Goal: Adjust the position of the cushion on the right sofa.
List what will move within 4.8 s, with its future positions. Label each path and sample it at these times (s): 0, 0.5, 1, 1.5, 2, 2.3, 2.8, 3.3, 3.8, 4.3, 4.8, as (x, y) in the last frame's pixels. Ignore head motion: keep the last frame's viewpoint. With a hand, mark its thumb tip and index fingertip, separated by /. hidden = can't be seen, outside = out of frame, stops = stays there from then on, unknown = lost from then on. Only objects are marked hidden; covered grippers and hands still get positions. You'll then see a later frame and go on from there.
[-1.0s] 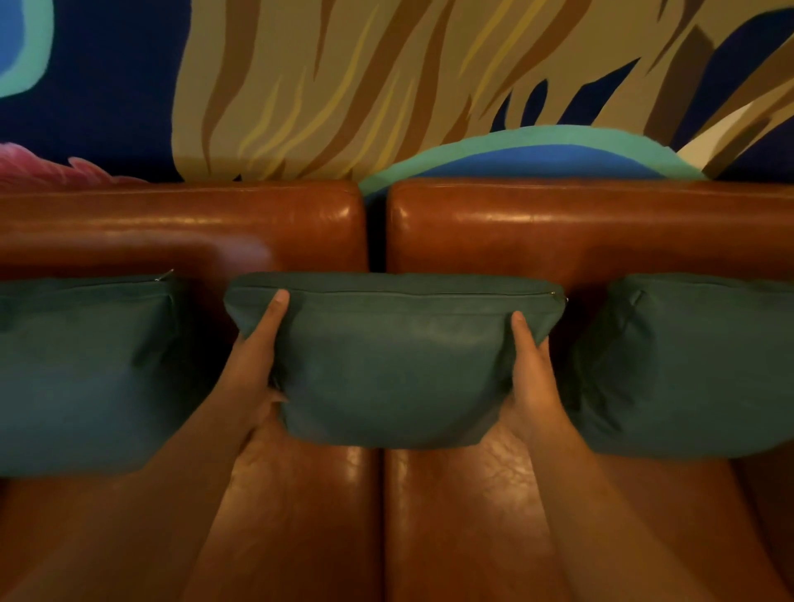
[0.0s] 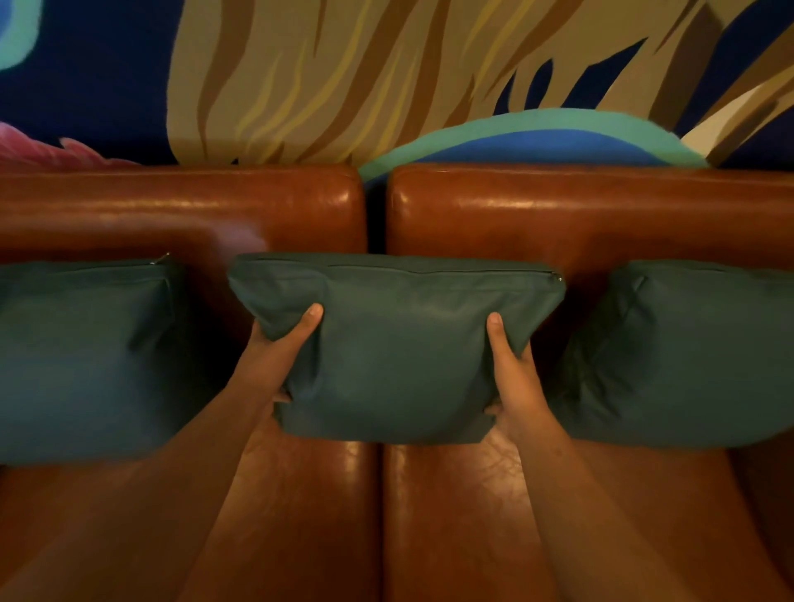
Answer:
left hand: (316, 299)/(286, 291) (250, 345)/(297, 347) (304, 384)/(290, 376) (348, 381)/(253, 331) (340, 321)/(307, 261) (305, 317)/(286, 258) (386, 241)/(346, 145) outside/(766, 276) outside outside (740, 348)/(708, 283)
right hand: (495, 307)/(507, 306) (531, 354)/(501, 351) (496, 389)/(495, 383) (428, 387)/(509, 346) (368, 318)/(400, 264) (458, 294)/(477, 261) (581, 289)/(604, 217) outside outside outside (793, 311)/(767, 275)

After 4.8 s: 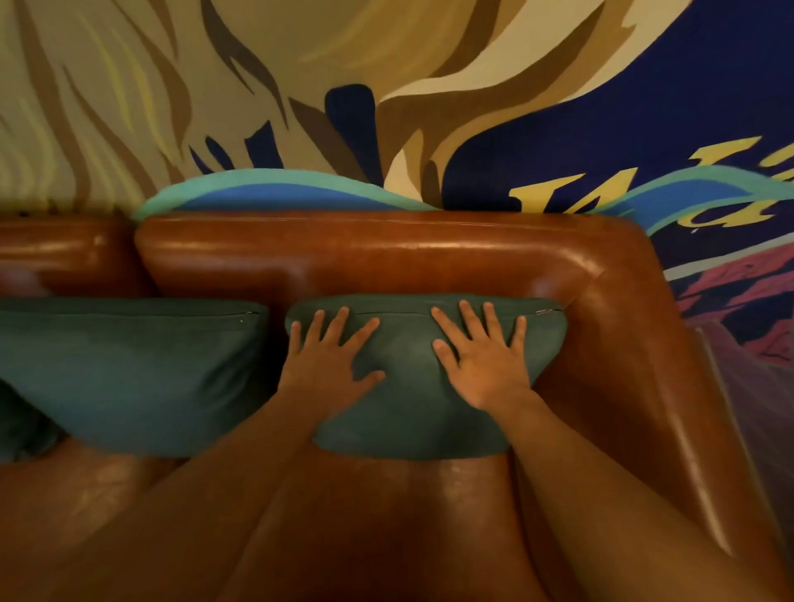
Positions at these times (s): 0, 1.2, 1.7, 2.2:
left hand: (385, 369)/(374, 313) (378, 386)/(327, 363) (399, 411)/(332, 375) (395, 379)/(325, 335)
right hand: (438, 336)/(439, 305) (471, 403)/(502, 374) (456, 414)/(507, 383) (450, 384)/(513, 359)

